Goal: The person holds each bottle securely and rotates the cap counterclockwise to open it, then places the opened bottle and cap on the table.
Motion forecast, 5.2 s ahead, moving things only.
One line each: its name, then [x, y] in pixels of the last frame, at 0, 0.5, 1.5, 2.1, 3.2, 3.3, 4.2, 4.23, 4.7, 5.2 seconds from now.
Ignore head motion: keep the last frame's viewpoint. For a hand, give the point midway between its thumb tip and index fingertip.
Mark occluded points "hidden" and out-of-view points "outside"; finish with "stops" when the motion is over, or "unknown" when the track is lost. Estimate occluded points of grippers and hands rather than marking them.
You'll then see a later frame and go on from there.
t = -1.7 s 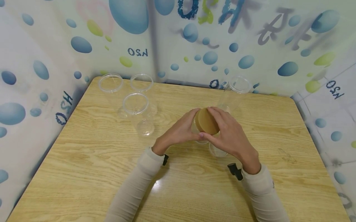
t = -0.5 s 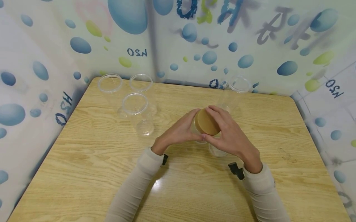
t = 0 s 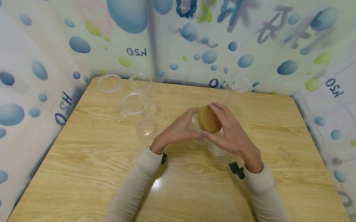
brown round lid: [210, 119] [212, 118] [226, 119] [240, 121] [249, 131] [249, 132] [245, 133] stops
short clear plastic jar: [200, 123] [195, 117] [180, 107] [174, 105] [171, 107] stops
left hand: [202, 123] [193, 117] [177, 107] [170, 106] [165, 106] [165, 105] [196, 100] [198, 99] [218, 94] [229, 93]
right hand: [203, 120] [207, 117] [221, 118] [239, 121] [249, 129] [248, 131] [245, 136] stops

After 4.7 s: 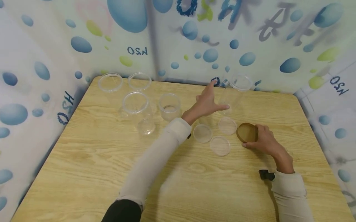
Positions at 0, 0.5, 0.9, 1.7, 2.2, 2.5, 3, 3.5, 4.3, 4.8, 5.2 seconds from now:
brown round lid: [247, 133] [248, 132] [247, 132] [247, 132] [246, 133] [246, 133] [243, 133] [237, 133] stops
tall clear plastic jar: [233, 96] [233, 96] [233, 96] [216, 94] [209, 102] [205, 107] [203, 110] [201, 110] [212, 119] [214, 121] [214, 123]
translucent white round lid: [241, 83] [241, 83] [242, 82] [221, 80] [216, 88] [212, 94] [211, 98] [208, 99] [220, 112] [222, 114] [220, 116]
left hand: [219, 92] [230, 91] [232, 91] [216, 90] [210, 96] [206, 103] [205, 106] [203, 107] [210, 118] [210, 120] [214, 124]
right hand: [247, 135] [247, 135] [246, 135] [247, 135] [247, 134] [247, 134] [246, 135] [251, 128] [223, 112] [217, 115] [216, 117]

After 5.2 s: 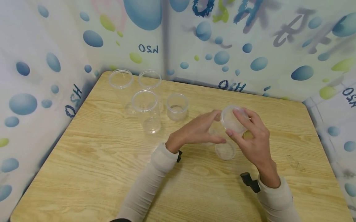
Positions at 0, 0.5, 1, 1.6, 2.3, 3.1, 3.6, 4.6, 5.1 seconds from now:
tall clear plastic jar: [224, 126] [223, 131] [224, 134] [224, 128] stops

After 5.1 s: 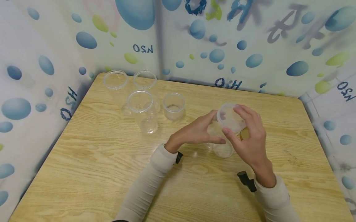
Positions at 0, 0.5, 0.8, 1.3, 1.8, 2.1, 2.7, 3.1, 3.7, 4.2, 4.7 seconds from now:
tall clear plastic jar: [221, 128] [221, 129] [222, 130] [223, 132] [222, 135] [222, 136] [220, 142] [221, 132] [222, 129] [222, 130] [222, 132]
translucent white round lid: [231, 118] [231, 120] [231, 121] [231, 123] [231, 126] [231, 128] [230, 134] [231, 122] [234, 120] [233, 121] [232, 123]
left hand: [224, 127] [223, 128] [223, 130] [223, 132] [222, 134] [223, 136] [222, 143] [222, 132] [225, 129] [224, 129] [223, 132]
right hand: [226, 118] [226, 121] [226, 123] [227, 125] [227, 128] [227, 131] [226, 136] [235, 122] [228, 121] [229, 122] [228, 125]

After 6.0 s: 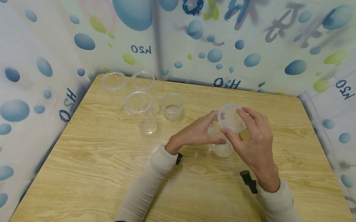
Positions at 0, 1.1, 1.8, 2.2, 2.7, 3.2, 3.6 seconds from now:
tall clear plastic jar: [221, 128] [221, 130] [220, 134] [218, 136] [214, 130] [204, 124] [195, 120]
translucent white round lid: [233, 118] [232, 120] [229, 125] [230, 126] [238, 120] [241, 114] [235, 111]
left hand: [224, 127] [223, 129] [219, 135] [219, 137] [215, 130] [204, 123] [195, 118]
right hand: [227, 120] [228, 121] [225, 128] [229, 128] [238, 119] [238, 114] [235, 112]

